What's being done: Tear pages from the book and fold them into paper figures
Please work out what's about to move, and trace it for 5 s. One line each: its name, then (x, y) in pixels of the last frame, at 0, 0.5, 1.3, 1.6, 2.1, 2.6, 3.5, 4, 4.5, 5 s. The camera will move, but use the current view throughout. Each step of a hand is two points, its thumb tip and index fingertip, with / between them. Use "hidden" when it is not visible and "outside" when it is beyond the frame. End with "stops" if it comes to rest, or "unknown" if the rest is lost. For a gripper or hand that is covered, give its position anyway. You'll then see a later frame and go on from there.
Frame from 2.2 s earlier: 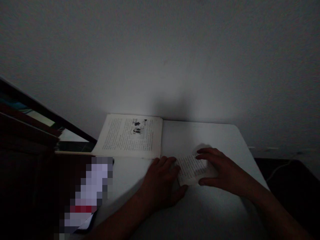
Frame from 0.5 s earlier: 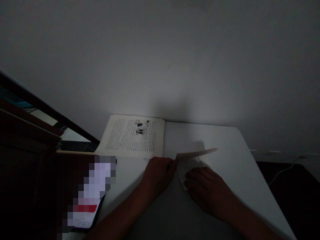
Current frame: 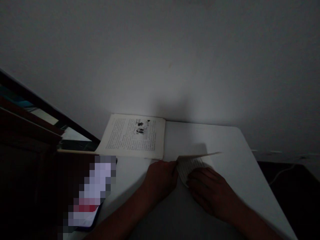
loose printed book page: (194, 164) (193, 161) (195, 158) (196, 159) (196, 159) (196, 159) (196, 160) (196, 155) stops
left hand: (176, 169)/(177, 171) (175, 168)/(179, 164) (174, 165)/(179, 162) (186, 181)/(190, 178) (192, 192)/(194, 170) (193, 193)/(195, 169) (191, 191)/(192, 169) (183, 177)/(185, 160) (179, 170)/(183, 161) (177, 160)/(179, 160)
right hand: (193, 189)/(187, 185) (198, 183)/(193, 182) (200, 167)/(198, 169) (199, 164)/(198, 168) (199, 162)/(200, 167) (201, 161)/(203, 163) (201, 162)/(209, 170) (202, 164)/(212, 172) (203, 173)/(211, 183) (204, 166)/(215, 175)

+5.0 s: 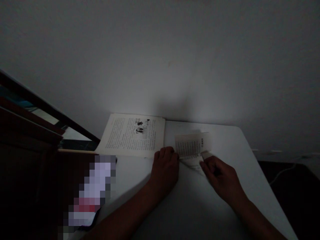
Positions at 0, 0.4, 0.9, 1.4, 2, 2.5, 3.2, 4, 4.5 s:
left hand: (176, 160)/(178, 159) (180, 167)/(183, 158) (188, 180)/(190, 161) (189, 180)/(191, 160) (190, 181)/(191, 160) (190, 181)/(191, 162) (190, 181)/(187, 159) stops
right hand: (204, 165)/(214, 174) (203, 161)/(213, 169) (203, 158)/(214, 166) stops

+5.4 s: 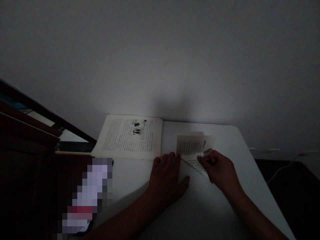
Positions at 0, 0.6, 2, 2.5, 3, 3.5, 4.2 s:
left hand: (188, 178)/(181, 156) (188, 178)/(181, 157) (188, 179)/(184, 158) (188, 179)/(184, 159) (186, 179)/(186, 163) (187, 180)/(189, 165) (187, 180)/(187, 160)
right hand: (201, 158)/(213, 165) (201, 158)/(213, 165) (201, 158)/(212, 166) (200, 157)/(214, 165) (200, 158)/(214, 165) (200, 158)/(213, 165) (190, 161)/(200, 155)

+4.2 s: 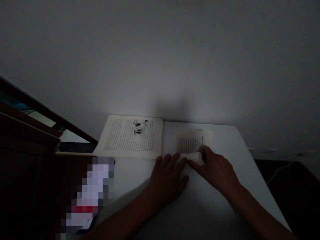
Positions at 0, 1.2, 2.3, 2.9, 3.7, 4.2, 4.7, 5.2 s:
loose printed book page: (194, 153) (196, 154) (190, 174) (194, 192) (195, 183) (196, 173) (194, 167) (194, 167)
left hand: (187, 178)/(187, 159) (187, 178)/(188, 160) (173, 161)/(175, 156) (179, 178)/(182, 175) (175, 180)/(179, 179) (176, 176)/(172, 177) (176, 173)/(171, 174) (177, 172)/(170, 174)
right hand: (191, 159)/(200, 154) (211, 179)/(224, 179) (217, 175)/(211, 178) (219, 191)/(205, 189) (212, 192)/(201, 182) (209, 187)/(205, 183) (207, 180)/(205, 177) (206, 178)/(208, 182)

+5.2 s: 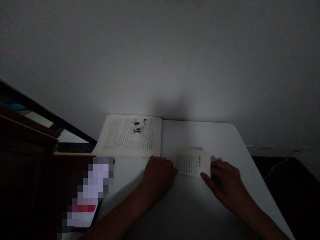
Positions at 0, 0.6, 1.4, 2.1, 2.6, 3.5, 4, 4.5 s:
loose printed book page: (193, 164) (190, 161) (188, 157) (190, 161) (190, 160) (188, 159) stops
left hand: (176, 169)/(170, 172) (175, 168)/(169, 172) (175, 168)/(169, 171) (175, 168)/(169, 171) (175, 168)/(169, 171) (179, 170)/(169, 170) (174, 170)/(167, 172) (170, 174)/(171, 169)
right hand: (204, 175)/(207, 178) (202, 168)/(209, 171) (180, 170)/(188, 174) (205, 170)/(213, 177) (205, 169)/(212, 176) (187, 169)/(196, 172) stops

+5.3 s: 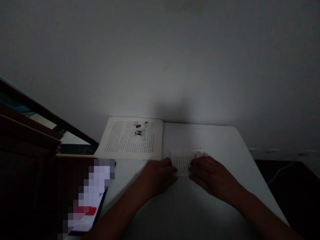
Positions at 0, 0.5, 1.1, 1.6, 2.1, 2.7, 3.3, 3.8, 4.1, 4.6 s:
loose printed book page: (186, 163) (185, 164) (185, 160) (184, 171) (184, 173) (187, 182) (185, 174) (186, 167) (188, 160) (186, 157)
left hand: (174, 178)/(176, 173) (172, 177)/(179, 165) (178, 174)/(180, 163) (178, 167)/(180, 167) (179, 165)/(178, 168) (178, 164)/(178, 165) (181, 169)/(184, 168) (176, 169)/(179, 168) (170, 166)/(174, 165) (163, 150)/(161, 149)
right hand: (193, 176)/(188, 171) (194, 179)/(188, 165) (194, 167)/(190, 163) (191, 171)/(187, 168) (191, 171)/(188, 170) (191, 172)/(191, 175) (190, 170)/(187, 173) (198, 164)/(196, 166) (208, 156)/(208, 158) (210, 151)/(207, 144)

